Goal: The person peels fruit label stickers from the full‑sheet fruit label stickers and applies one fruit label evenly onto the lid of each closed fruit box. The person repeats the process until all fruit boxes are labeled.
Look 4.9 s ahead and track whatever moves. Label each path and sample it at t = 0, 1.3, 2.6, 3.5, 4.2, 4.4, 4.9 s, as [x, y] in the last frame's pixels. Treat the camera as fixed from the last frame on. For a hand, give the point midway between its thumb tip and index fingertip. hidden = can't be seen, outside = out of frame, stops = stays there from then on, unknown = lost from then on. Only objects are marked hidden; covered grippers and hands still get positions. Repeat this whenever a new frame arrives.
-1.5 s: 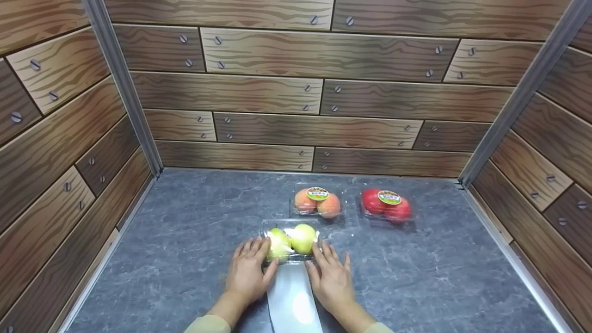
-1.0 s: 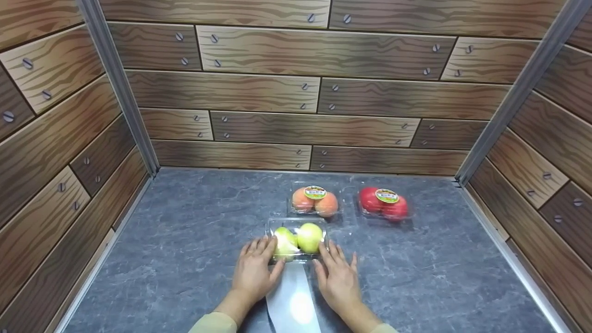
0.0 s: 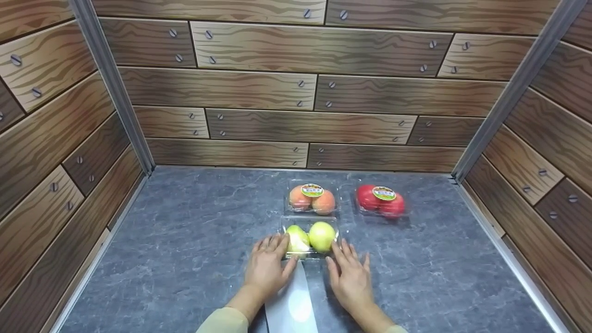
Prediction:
white sticker backing sheet: [292, 298] [292, 298] [291, 289] [299, 238] [294, 241] [292, 241] [288, 237]
oval fruit label sticker: hidden hidden hidden [317, 233] [307, 236] [307, 235] [303, 232]
left hand: [301, 247] [284, 268] [284, 248] [274, 211] [294, 226] stops
right hand: [338, 252] [323, 267] [309, 273] [324, 240] [313, 244] [313, 244] [315, 239]

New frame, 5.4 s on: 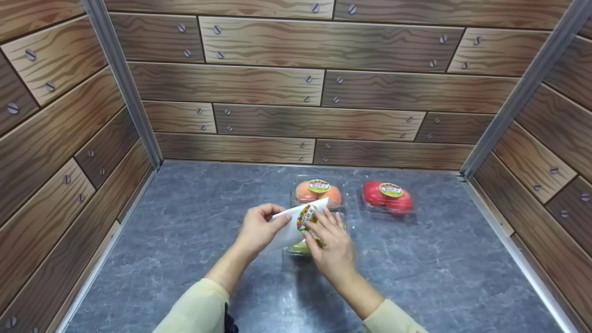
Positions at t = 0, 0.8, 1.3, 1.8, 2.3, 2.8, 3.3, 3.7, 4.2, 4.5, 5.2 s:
white sticker backing sheet: [295, 226] [297, 216] [296, 220] [295, 228] [285, 220] [258, 214] [213, 228] [198, 228] [193, 223] [194, 223] [185, 231]
oval fruit label sticker: [308, 218] [305, 213] [305, 216] [310, 214] [314, 207] [314, 214] [315, 219] [320, 221] stops
left hand: [299, 220] [306, 224] [305, 226] [302, 225] [282, 218] [258, 214] [215, 223] [195, 226] [194, 225] [204, 219] [272, 213]
right hand: [315, 231] [310, 228] [308, 229] [316, 228] [320, 224] [327, 222] [335, 224] [339, 226] stops

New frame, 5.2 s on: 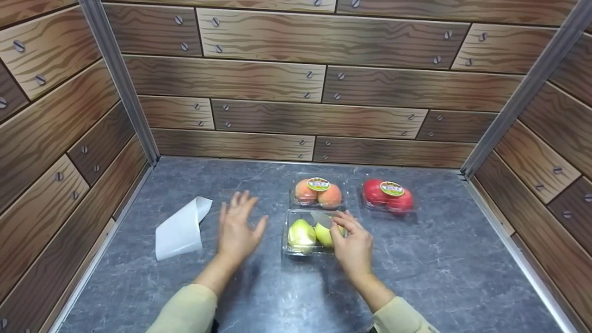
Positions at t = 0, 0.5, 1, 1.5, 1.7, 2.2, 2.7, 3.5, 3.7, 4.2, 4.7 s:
oval fruit label sticker: [322, 219] [318, 215] [311, 218] [310, 218] [309, 215] [309, 210] [309, 207] [313, 207] [312, 208] [312, 212] [314, 213]
left hand: [272, 212] [308, 227] [315, 232] [312, 231] [311, 228] [311, 220] [312, 212] [311, 212] stops
right hand: [341, 223] [337, 220] [327, 223] [326, 224] [325, 222] [328, 219] [326, 219] [328, 218] [329, 218] [332, 220] [333, 222]

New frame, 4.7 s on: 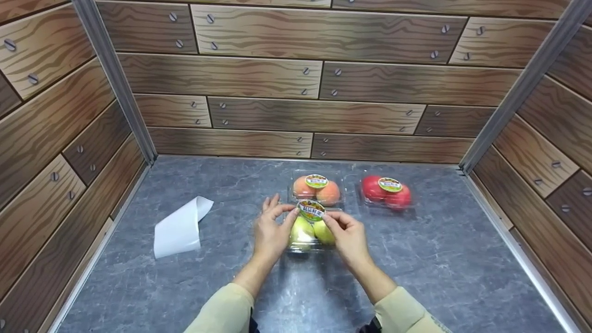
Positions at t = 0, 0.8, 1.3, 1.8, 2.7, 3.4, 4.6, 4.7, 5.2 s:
oval fruit label sticker: [312, 210] [312, 216] [315, 217] [316, 219] [317, 221] stops
left hand: [306, 213] [309, 218] [310, 221] [311, 220] stops

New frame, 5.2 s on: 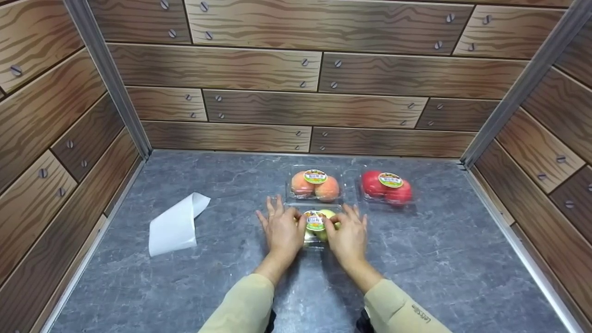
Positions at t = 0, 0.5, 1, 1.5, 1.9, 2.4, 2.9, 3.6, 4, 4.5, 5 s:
left hand: [311, 222] [311, 221] [308, 211] stops
right hand: [336, 225] [336, 225] [339, 216] [337, 212] stops

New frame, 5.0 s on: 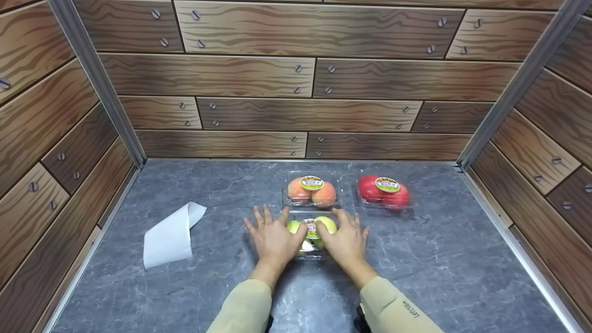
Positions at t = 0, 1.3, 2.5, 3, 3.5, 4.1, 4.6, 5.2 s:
left hand: [306, 218] [307, 220] [306, 221] [304, 219] [307, 222] [307, 222] [306, 221] [306, 233]
right hand: [333, 219] [332, 221] [334, 222] [335, 222] [333, 223] [333, 224] [334, 223] [332, 232]

